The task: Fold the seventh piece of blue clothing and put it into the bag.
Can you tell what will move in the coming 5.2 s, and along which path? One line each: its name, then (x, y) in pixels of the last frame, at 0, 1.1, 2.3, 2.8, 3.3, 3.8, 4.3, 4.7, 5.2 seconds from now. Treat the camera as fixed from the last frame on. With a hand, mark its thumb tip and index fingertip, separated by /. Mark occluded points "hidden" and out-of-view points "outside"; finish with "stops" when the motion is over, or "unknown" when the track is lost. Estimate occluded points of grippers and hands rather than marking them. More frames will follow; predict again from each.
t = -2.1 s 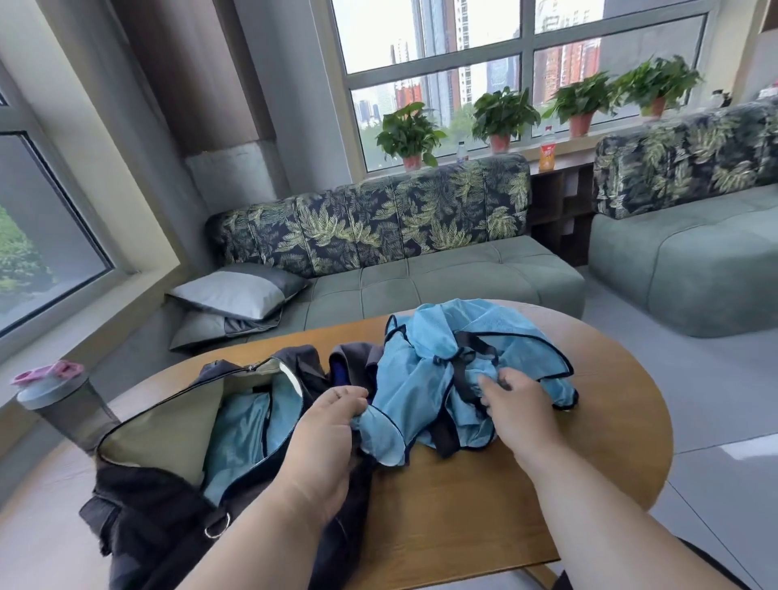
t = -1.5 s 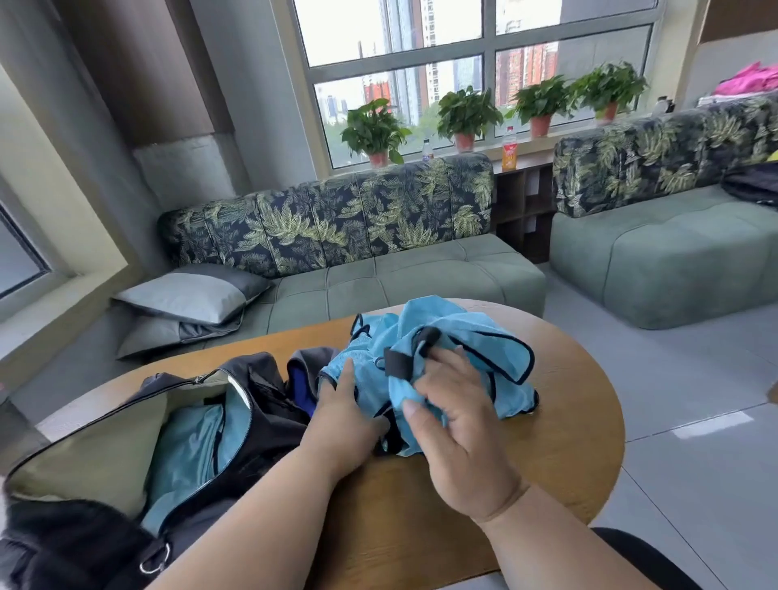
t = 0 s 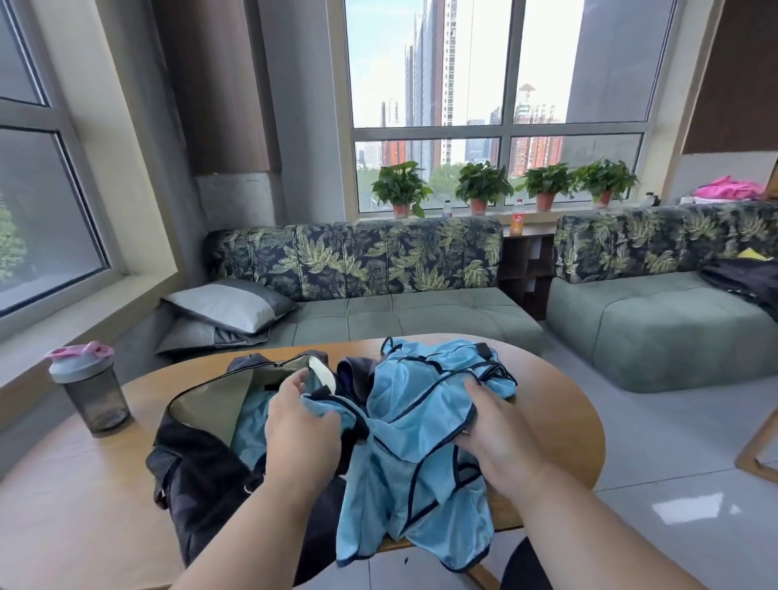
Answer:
light blue sports vest with black trim: (407, 462) (380, 458) (381, 463) (385, 458) (408, 479) (409, 473) (405, 466) (403, 461) (408, 460)
left hand: (327, 417)/(314, 375) (338, 327)/(369, 346) (322, 340)/(346, 350) (324, 348)/(328, 337) (431, 404)/(420, 426) (416, 378)/(408, 404) (398, 369)/(405, 387) (384, 364)/(399, 378) (396, 356)/(401, 375)
right hand: (464, 381)/(444, 381) (435, 496)/(419, 478) (477, 493)/(471, 496) (461, 416)/(462, 424) (435, 372)/(433, 375) (431, 398)/(428, 388) (428, 406)/(435, 378) (429, 399)/(443, 362) (458, 370)/(456, 358)

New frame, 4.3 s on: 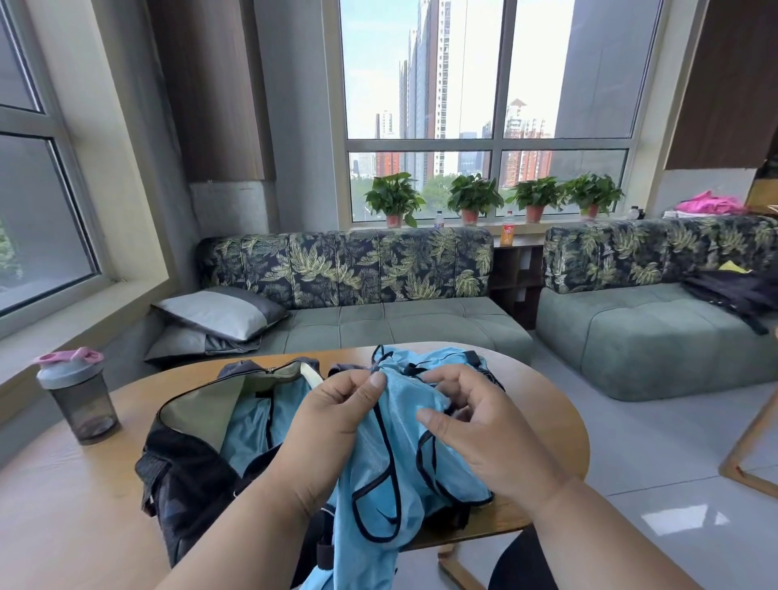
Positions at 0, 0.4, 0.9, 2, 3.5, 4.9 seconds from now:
light blue sports vest with black trim: (391, 468) (390, 463) (395, 462) (415, 457) (433, 466) (386, 452)
left hand: (386, 374)/(393, 392) (372, 369)/(387, 383) (384, 362)/(389, 380) (357, 341)/(376, 315) (378, 227)/(389, 187) (189, 249)/(234, 283)
right hand: (415, 410)/(422, 383) (415, 403)/(430, 368) (444, 375)/(443, 364) (433, 341)/(425, 339) (472, 209)/(463, 213) (529, 183)/(515, 159)

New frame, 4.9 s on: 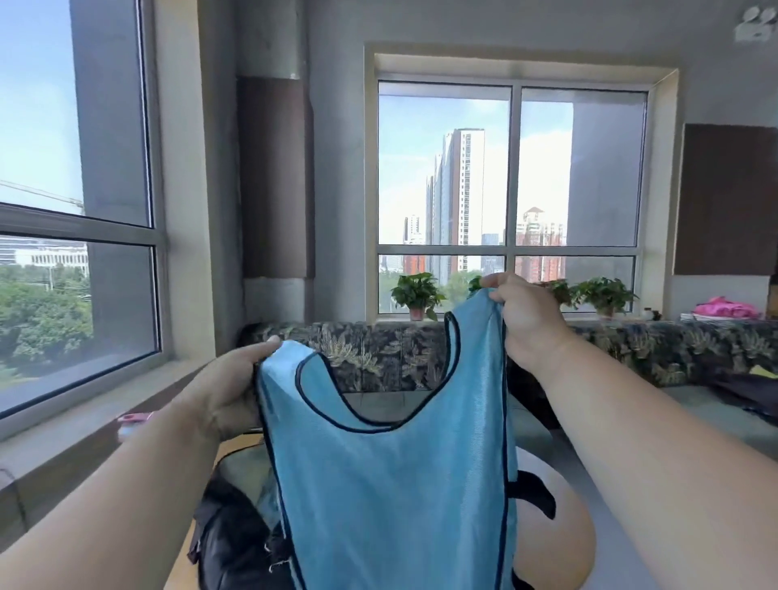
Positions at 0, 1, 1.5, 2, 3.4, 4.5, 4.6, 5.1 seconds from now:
light blue sports vest with black trim: (395, 487) (387, 509) (387, 522) (383, 518) (397, 527) (399, 518) (395, 523) (394, 527)
left hand: (283, 339)/(304, 361) (254, 378)/(258, 390) (245, 434)/(247, 424) (251, 421)/(241, 416) (347, 397)/(340, 384) (394, 405)/(395, 397) (398, 408)/(395, 395) (390, 405)/(386, 396)
right hand: (494, 304)/(482, 291) (497, 334)/(485, 324) (500, 347)/(485, 337) (503, 352)/(486, 341) (441, 399)/(440, 389) (415, 405)/(411, 386) (409, 401)/(410, 383) (396, 392)/(401, 383)

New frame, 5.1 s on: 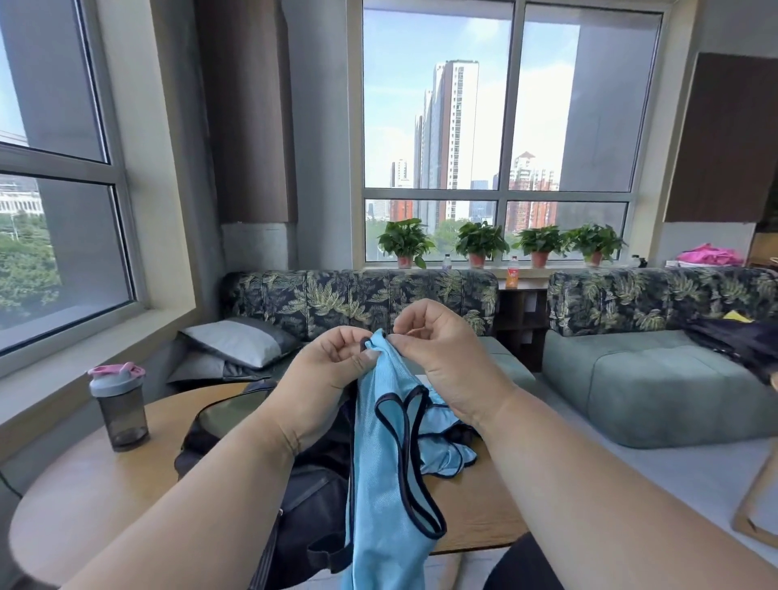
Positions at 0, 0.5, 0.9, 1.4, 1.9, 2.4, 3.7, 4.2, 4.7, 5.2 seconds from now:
light blue sports vest with black trim: (387, 480) (363, 482) (357, 476) (363, 472) (362, 472) (409, 480) (377, 459) (404, 460) (410, 467) (395, 471)
left hand: (381, 354)/(376, 344) (351, 340)/(347, 332) (345, 334)/(341, 327) (307, 335)/(303, 326) (303, 338)/(298, 332) (339, 394)/(372, 418) (330, 350)/(357, 362) (360, 425)/(403, 449) (361, 415)/(413, 451) (360, 415)/(378, 426)
right hand: (388, 339)/(394, 329) (379, 453)/(375, 454) (377, 469)/(368, 468) (422, 433)/(400, 418) (414, 436)/(435, 450) (415, 408)/(405, 396) (402, 435)/(385, 427) (406, 371)/(381, 377) (416, 376)/(394, 383) (428, 424)/(415, 410)

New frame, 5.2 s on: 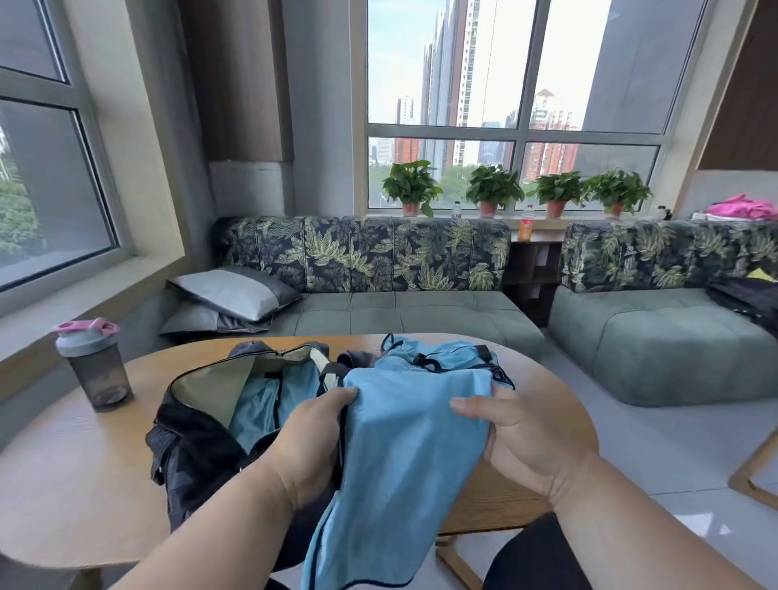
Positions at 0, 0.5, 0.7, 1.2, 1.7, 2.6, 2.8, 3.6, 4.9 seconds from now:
light blue sports vest with black trim: (401, 462) (425, 479) (433, 467) (481, 418) (479, 415) (485, 469) (494, 474) (491, 459) (516, 388)
left hand: (359, 394)/(381, 406) (358, 402)/(358, 406) (352, 385)/(344, 365) (431, 354)/(438, 324) (429, 445)/(440, 439) (433, 495)/(432, 494) (434, 497)/(436, 495) (432, 421)/(426, 416) (432, 447)/(429, 443)
right hand: (444, 411)/(427, 389) (453, 412)/(452, 394) (476, 397)/(472, 372) (531, 315)/(516, 310) (529, 456)/(518, 450) (549, 500)/(558, 513) (562, 520)/(566, 523) (539, 455)/(558, 475) (534, 359)/(546, 356)

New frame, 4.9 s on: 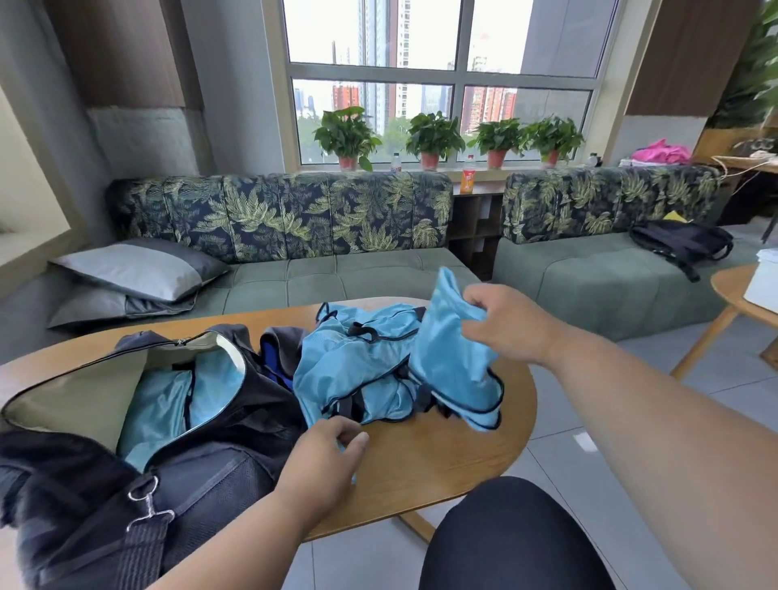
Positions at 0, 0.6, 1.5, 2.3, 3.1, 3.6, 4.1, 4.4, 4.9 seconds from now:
light blue sports vest with black trim: (452, 359) (402, 456) (408, 454) (403, 438) (405, 449) (389, 462) (393, 477) (396, 477) (403, 481)
left hand: (365, 432)/(363, 426) (345, 494)/(358, 454) (364, 482)/(381, 479) (364, 460)/(367, 466) (385, 443)/(385, 455) (335, 466)/(359, 457) (371, 446)/(360, 454) (368, 429)/(363, 445) (381, 455)/(378, 441)
right hand: (470, 325)/(482, 320) (388, 520)/(385, 498) (450, 487)/(457, 448) (484, 444)/(460, 415) (418, 471)/(412, 455) (414, 476)/(393, 455) (443, 475)/(409, 461) (444, 472)/(412, 458) (444, 470)/(411, 454)

